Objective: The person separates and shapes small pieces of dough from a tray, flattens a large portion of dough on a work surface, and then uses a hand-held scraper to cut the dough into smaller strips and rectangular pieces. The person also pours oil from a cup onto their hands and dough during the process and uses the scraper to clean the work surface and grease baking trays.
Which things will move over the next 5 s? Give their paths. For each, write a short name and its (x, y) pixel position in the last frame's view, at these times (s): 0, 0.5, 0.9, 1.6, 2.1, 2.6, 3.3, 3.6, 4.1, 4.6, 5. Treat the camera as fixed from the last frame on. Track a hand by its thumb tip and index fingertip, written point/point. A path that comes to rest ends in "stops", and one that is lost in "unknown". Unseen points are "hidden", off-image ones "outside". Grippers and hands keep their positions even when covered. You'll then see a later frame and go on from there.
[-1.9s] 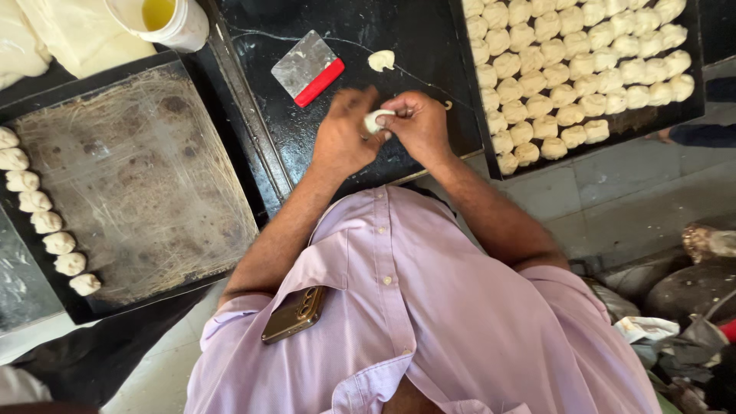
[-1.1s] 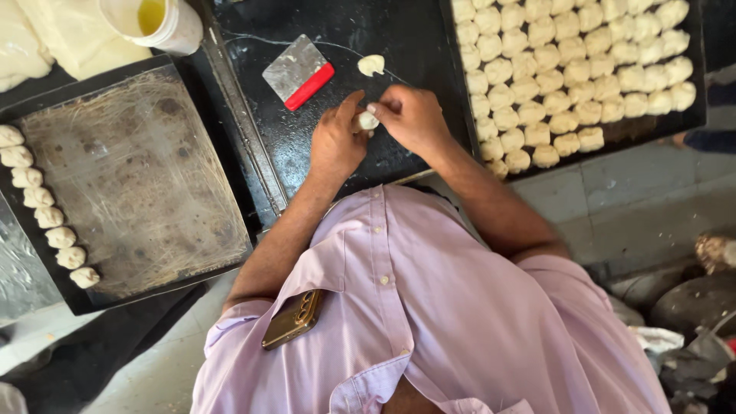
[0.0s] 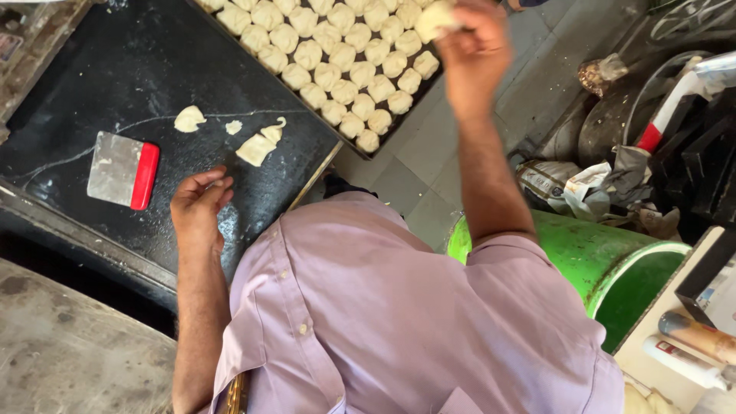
small dough ball: (436, 21) outside (431, 57) stops
small folded dough piece: (255, 149) (255, 149) (255, 149) (194, 203) (194, 194) (197, 195) (187, 188) (207, 183) (199, 188) (202, 178) (223, 169)
round dough scrap: (189, 118) (189, 118) (189, 118) (189, 118) (189, 118) (189, 118) (183, 130) (167, 146) stops
tiny dough scrap: (233, 127) (233, 127) (233, 127) (233, 127) (201, 192) hidden hidden hidden hidden hidden hidden
left hand: (220, 182)/(219, 173) (217, 186)/(217, 177) (227, 187)/(224, 179) (197, 205)/(181, 190) (194, 202)/(176, 189) (179, 207)/(171, 196) (173, 203)/(157, 194) (193, 194)/(179, 186) (187, 201)/(171, 180) (183, 205)/(141, 188) (198, 189)/(197, 170)
right hand: (439, 32)/(453, 15) (474, 6)/(472, 5) (261, 142)/(258, 131) (263, 143)/(252, 138) (207, 186)/(188, 182) (193, 134)/(184, 130) (199, 134)/(189, 129) (214, 194)/(196, 184) (190, 222)/(171, 216) (194, 180)/(185, 172) (209, 212)/(191, 208)

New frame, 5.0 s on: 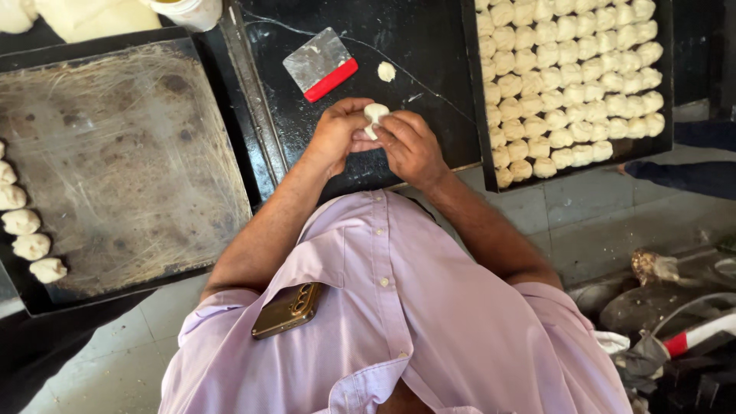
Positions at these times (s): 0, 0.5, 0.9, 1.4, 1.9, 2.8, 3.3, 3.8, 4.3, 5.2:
small folded dough piece: (375, 117) (453, 111) (685, 141) (595, 134) stops
round dough scrap: (386, 71) (386, 71) (386, 71) (386, 71) (345, 122) (233, 140) (245, 139) (261, 137) (266, 132) (330, 102)
left hand: (367, 118)/(375, 103) (348, 120)/(351, 110) (341, 120)/(343, 111) (357, 126)/(359, 118) (343, 135)/(342, 120) (234, 137)/(242, 129) (242, 140)/(249, 128) (256, 129)/(264, 124) (264, 125)/(270, 121) (332, 102)/(331, 93)
right hand: (377, 140)/(374, 128) (468, 115)/(479, 102) (690, 147)/(699, 147) (508, 71)/(508, 62) (359, 119)/(349, 112) outside outside (333, 15)/outside (338, 36)/outside (366, 102)/(380, 73)

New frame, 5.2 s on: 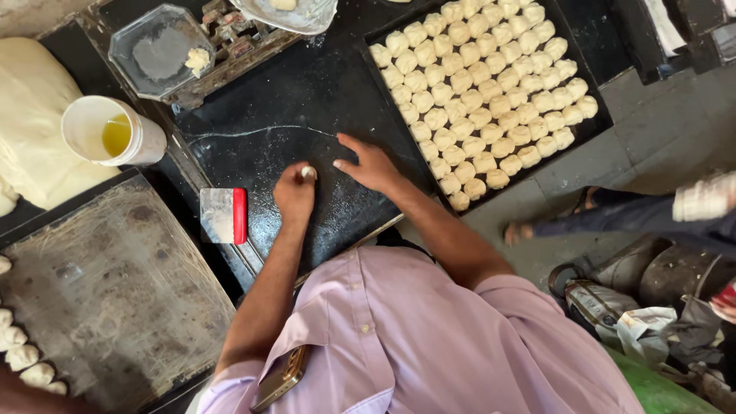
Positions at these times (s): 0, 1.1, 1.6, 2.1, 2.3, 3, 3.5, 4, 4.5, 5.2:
round dough scrap: (308, 173) (298, 122) (298, 122) (298, 122) (298, 122) hidden hidden hidden hidden hidden
large portion of dough: outside outside outside outside outside (306, 75) (285, 122) (285, 130) (297, 119) (303, 112)
left hand: (309, 173)/(305, 166) (358, 53)/(340, 30) (359, 52)/(344, 31) (364, 58)/(347, 37) (363, 61)/(345, 40) (265, 152)/(244, 136) (244, 148)/(223, 136) (288, 153)/(285, 148) (302, 133)/(295, 102) (318, 132)/(292, 78)

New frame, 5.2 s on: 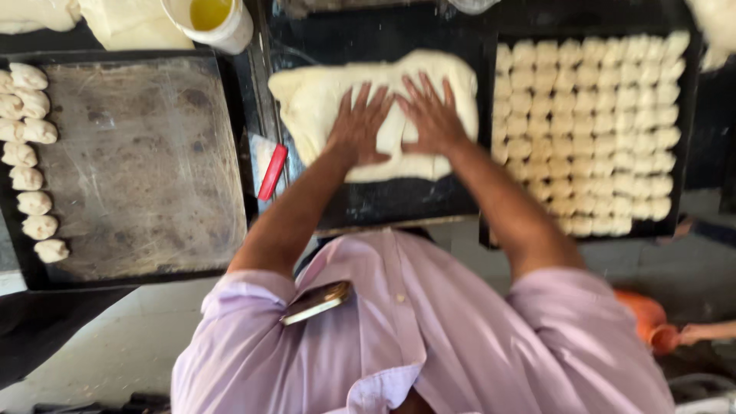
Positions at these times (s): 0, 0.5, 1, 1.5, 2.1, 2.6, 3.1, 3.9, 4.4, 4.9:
large portion of dough: (375, 117) (382, 109) (381, 114) (371, 97) (374, 106) (368, 96) (356, 101) (363, 90) (370, 66) (342, 77)
left hand: (387, 162)/(390, 96) (372, 146)/(364, 96) (329, 118)/(299, 107) (317, 167)/(304, 151) (326, 100)/(319, 66) (368, 122)/(360, 67) (391, 130)/(386, 67) (363, 139)/(343, 91) (361, 78)/(335, 46) (352, 105)/(323, 66)
right hand: (404, 152)/(397, 93) (367, 124)/(367, 81) (342, 92)/(344, 76) (304, 130)/(293, 83) (322, 97)/(323, 67) (382, 106)/(386, 61) (396, 120)/(417, 75) (381, 134)/(387, 88) (373, 97)/(375, 63) (277, 35)/outside

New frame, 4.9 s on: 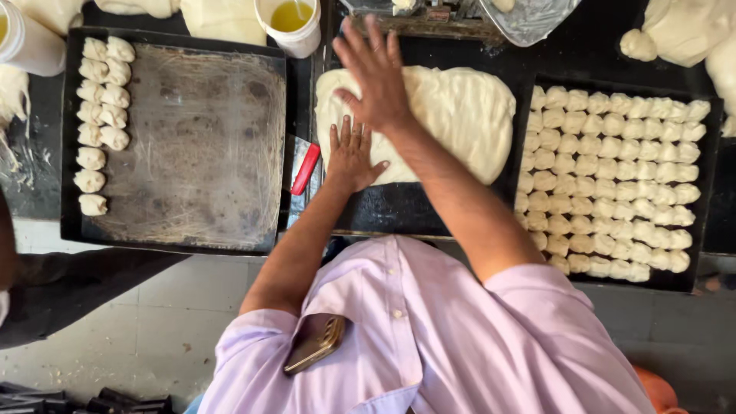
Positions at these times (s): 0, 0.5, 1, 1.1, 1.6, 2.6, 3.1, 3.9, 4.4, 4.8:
metal dough scraper with red handle: (302, 167) (288, 161) (279, 182) (280, 185) (284, 204) (315, 212) (311, 210) (434, 168) (378, 111) (363, 78)
left hand: (385, 158)/(364, 119) (294, 175)/(279, 152) (284, 185)/(276, 184) (284, 189)/(276, 188) (300, 187)/(286, 166) (321, 236)/(314, 206) (326, 238)/(313, 202) (380, 163)/(361, 125) (382, 196)/(371, 162) (382, 233)/(374, 194)
right hand: (335, 91)/(338, 43) (341, 144)/(343, 103) (400, 138)/(415, 99) (410, 146)/(427, 108) (423, 163)/(442, 126) (320, 132)/(325, 78) (335, 110)/(346, 66) (441, 148)/(444, 135) (388, 97)/(406, 73) (381, 74)/(397, 42)

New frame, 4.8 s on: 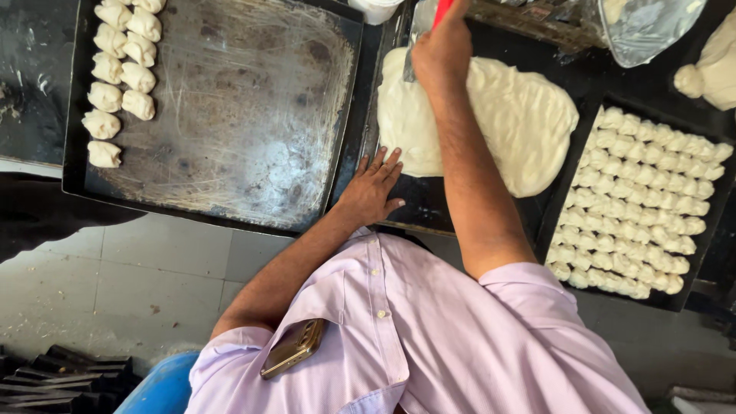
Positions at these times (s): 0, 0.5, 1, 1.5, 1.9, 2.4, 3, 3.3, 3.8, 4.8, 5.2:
metal dough scraper with red handle: (425, 34) (415, 90) (419, 100) (416, 135) (456, 42) (432, 52) (428, 117) (433, 123) (455, 38) (430, 135) (434, 149)
left hand: (401, 203)/(399, 164) (396, 216)/(399, 176) (388, 221)/(398, 188) (393, 172)/(402, 140) (417, 164)/(409, 120) (409, 154)/(406, 119) (411, 150)/(409, 118) (409, 150)/(411, 116) (416, 138)/(413, 105) (414, 145)/(412, 110) (413, 146)/(411, 111)
right hand: (429, 38)/(454, 6) (418, 70)/(432, 46) (416, 116)/(433, 91) (415, 142)/(427, 123) (459, 50)/(486, 22) (430, 64)/(445, 44) (425, 129)/(442, 103) (428, 136)/(444, 114) (451, 50)/(474, 26) (428, 140)/(447, 121) (431, 159)/(448, 139)

